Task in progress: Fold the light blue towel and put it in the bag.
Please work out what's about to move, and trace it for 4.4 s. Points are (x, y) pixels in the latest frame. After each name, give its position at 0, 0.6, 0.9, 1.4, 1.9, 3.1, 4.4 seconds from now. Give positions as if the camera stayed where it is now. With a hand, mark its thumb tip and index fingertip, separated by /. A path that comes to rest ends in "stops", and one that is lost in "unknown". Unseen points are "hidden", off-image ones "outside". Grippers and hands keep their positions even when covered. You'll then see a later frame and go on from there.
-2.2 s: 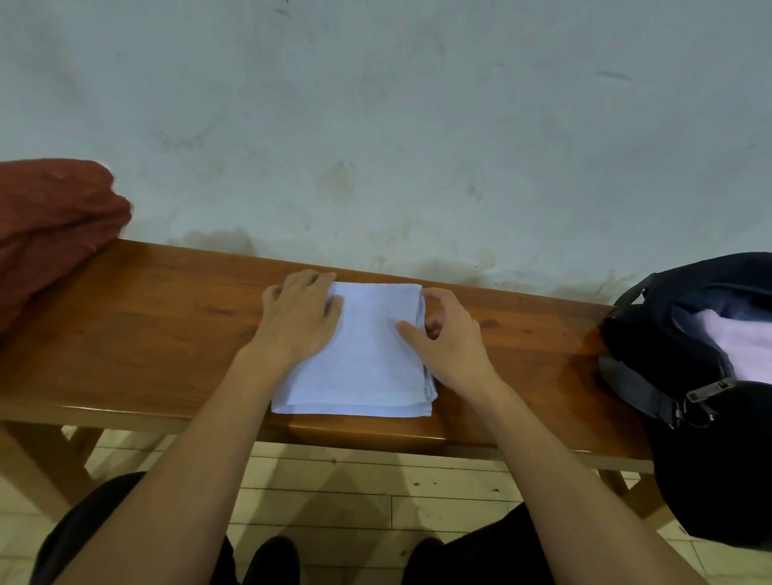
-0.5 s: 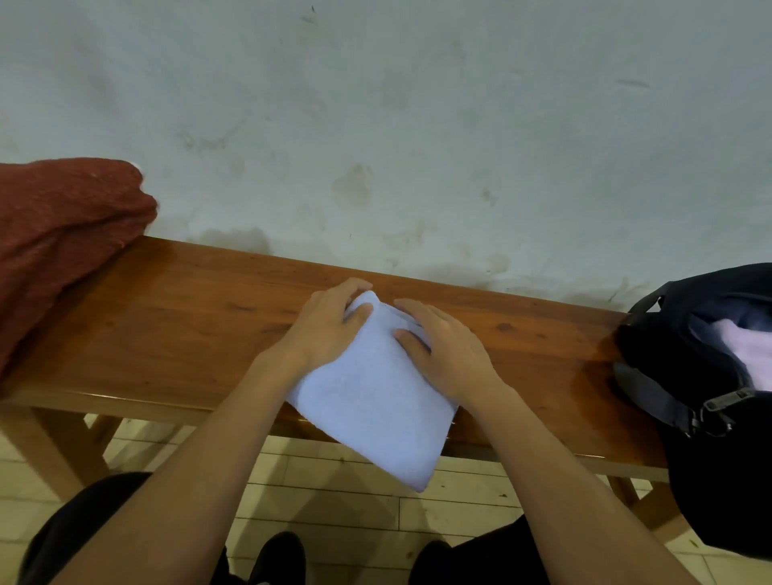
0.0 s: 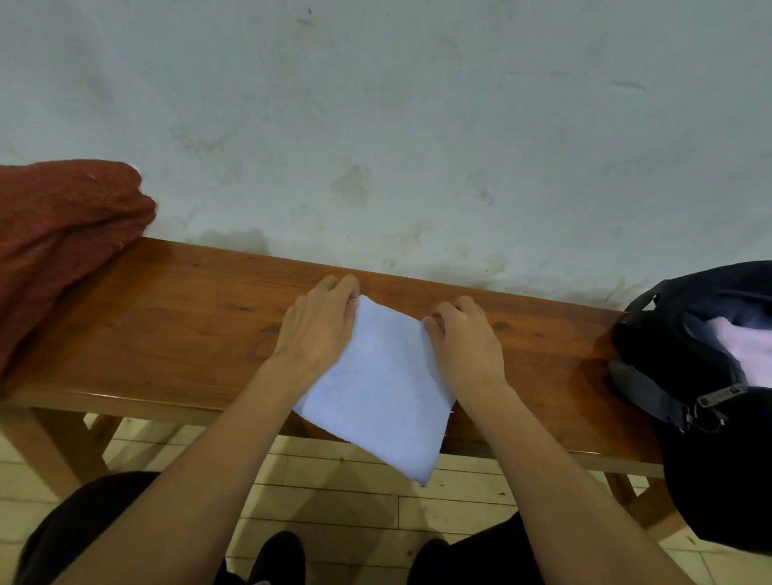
light blue towel: (378, 384) (382, 389) (395, 389) (419, 368) (420, 354) (557, 313) outside
left hand: (351, 295)/(355, 297) (414, 343)/(418, 305) (400, 347)/(416, 339) (391, 332)/(360, 307) (357, 313)/(356, 291) (489, 292)/(471, 237) outside/(734, 332)
right hand: (433, 315)/(435, 317) (408, 332)/(417, 326) (409, 338)/(445, 357) (446, 329)/(459, 335) (446, 315)/(451, 326) (552, 280)/(541, 253) outside

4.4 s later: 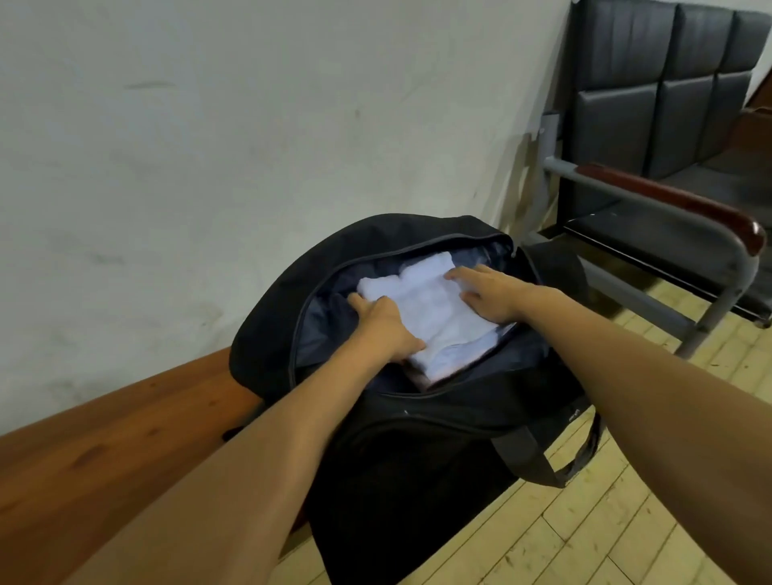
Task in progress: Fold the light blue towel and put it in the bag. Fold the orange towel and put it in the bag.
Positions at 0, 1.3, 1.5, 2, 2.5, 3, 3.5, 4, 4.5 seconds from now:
light blue towel: (432, 314) (354, 344) (354, 344) hidden hidden hidden hidden hidden hidden
left hand: (426, 339)/(374, 295) outside outside unknown
right hand: (463, 296)/(447, 280) outside/(10, 360) outside outside outside outside unknown

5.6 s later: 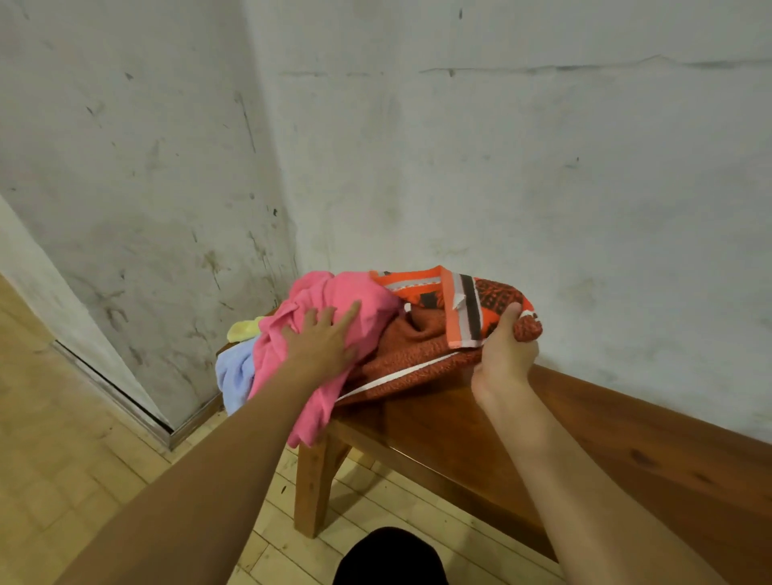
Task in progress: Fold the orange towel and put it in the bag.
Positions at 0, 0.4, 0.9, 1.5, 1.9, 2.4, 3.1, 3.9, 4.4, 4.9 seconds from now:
orange patterned towel: (432, 328) (460, 356) (428, 385) (471, 394) (463, 403) (463, 414) (579, 466) (627, 481) (624, 483) (604, 477)
left hand: (362, 341)/(357, 298) (366, 347)/(363, 299) (357, 353)/(376, 295) (345, 334)/(373, 294) (363, 356)/(375, 299) (358, 358)/(372, 302) (549, 418)/(488, 375) (593, 466)/(555, 385) (648, 514)/(599, 414) (593, 532)/(559, 413)
right hand: (510, 300)/(496, 314) (560, 315)/(533, 326) (437, 442)/(455, 374) (612, 440)/(620, 434) (536, 451)/(539, 417) (532, 457)/(506, 423) (617, 462)/(658, 497) (751, 501)/(751, 486) (746, 503)/(744, 493) outside

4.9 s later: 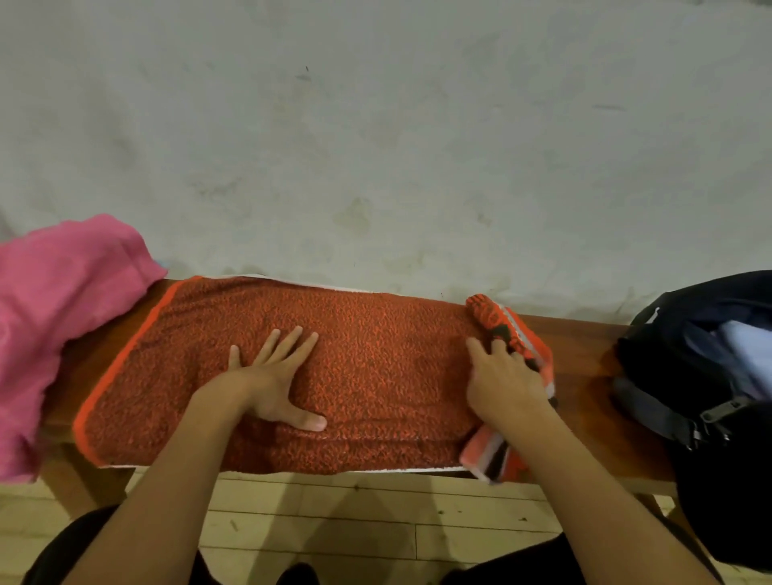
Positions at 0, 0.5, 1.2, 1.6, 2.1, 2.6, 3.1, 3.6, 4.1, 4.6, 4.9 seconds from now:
orange patterned towel: (338, 378) (325, 373) (322, 376) (337, 379) (347, 383) (346, 383) (347, 384) (355, 383) (350, 384) (350, 387) (361, 387)
left hand: (325, 429)/(315, 333) (450, 406)/(435, 343) (486, 416)/(481, 389) (506, 498)/(494, 484) (492, 437)/(488, 380) (468, 444)/(455, 364) (465, 428)/(446, 354) (468, 429)/(450, 354) (478, 433)/(460, 354) (419, 368)/(403, 318) (347, 336)/(308, 298)
right hand: (470, 370)/(471, 344) (499, 372)/(486, 347) (525, 366)/(511, 344) (549, 377)/(538, 359) (507, 378)/(503, 355) (499, 354)/(515, 345) (542, 367)/(571, 347) (578, 402)/(597, 373) (547, 344)/(584, 335) (508, 331)/(528, 313) (497, 336)/(517, 314)

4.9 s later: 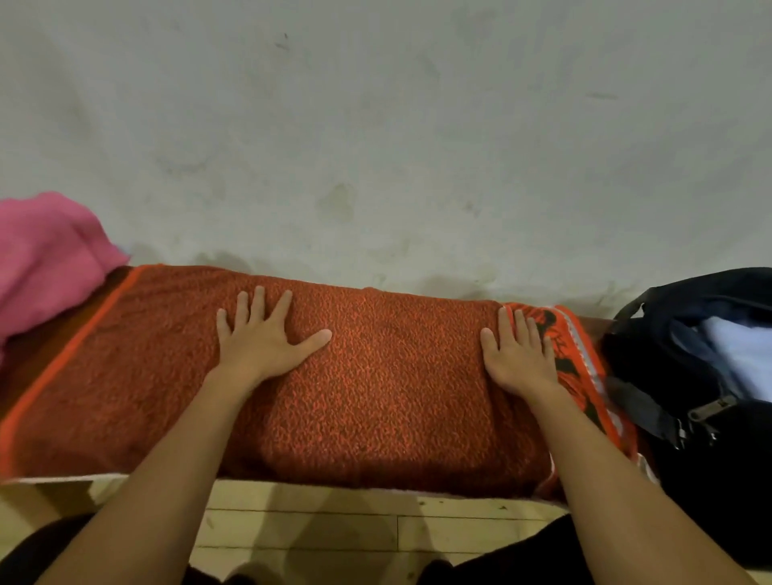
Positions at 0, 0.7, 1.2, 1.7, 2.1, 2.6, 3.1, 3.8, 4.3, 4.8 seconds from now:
orange patterned towel: (344, 384) (346, 382) (351, 386) (348, 385) (348, 384) (350, 384) (324, 390) (340, 321) (349, 318) (355, 312)
left hand: (330, 331)/(288, 289) (257, 320)/(208, 295) (266, 334)/(221, 298) (275, 343)/(223, 311) (381, 385)/(330, 386) (345, 379)/(332, 393) (292, 342)/(267, 327) (182, 278)/(215, 227) (259, 245)/(279, 246) (221, 320)/(253, 293)
right hand: (485, 330)/(505, 308) (425, 338)/(449, 306) (420, 333)/(443, 300) (411, 334)/(424, 302) (385, 339)/(336, 312) (374, 317)/(360, 316) (356, 317)/(382, 311) (473, 282)/(470, 238) (441, 277)/(431, 258) (474, 304)/(454, 299)

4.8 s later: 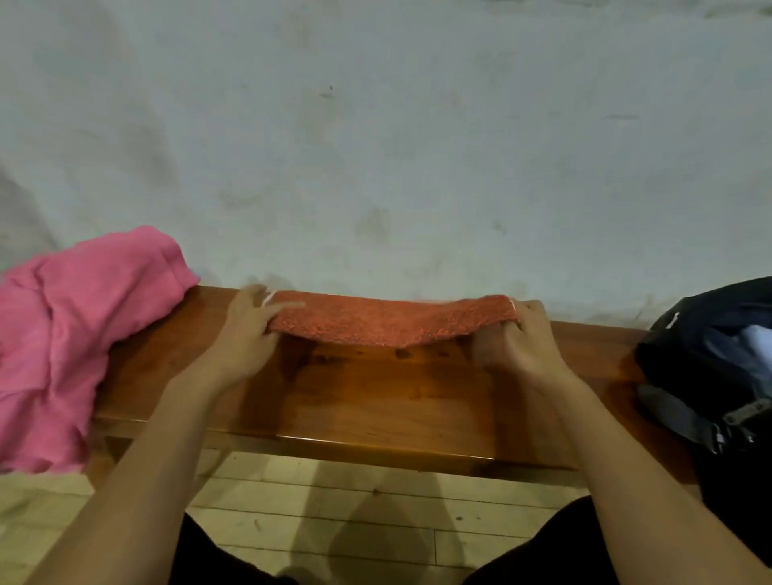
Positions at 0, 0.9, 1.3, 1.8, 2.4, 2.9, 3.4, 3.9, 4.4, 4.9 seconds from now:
orange patterned towel: (393, 321) (399, 389) (406, 398) (409, 406) (403, 407) (402, 416) stops
left hand: (279, 329)/(305, 305) (354, 377)/(348, 374) (318, 359)/(314, 330) (300, 358)/(296, 335) (319, 349)/(321, 352) (317, 358)/(315, 351) (334, 354)/(330, 356) (319, 332)/(322, 337) (316, 340)/(310, 343) (299, 323)/(294, 328)
right hand: (503, 313)/(484, 308) (497, 387)/(499, 392) (478, 363)/(497, 323) (485, 352)/(499, 364) (468, 336)/(474, 336) (478, 340)/(483, 354) (487, 333)/(492, 353) (504, 326)/(500, 343) (495, 328)/(498, 335) (501, 322)/(503, 326)

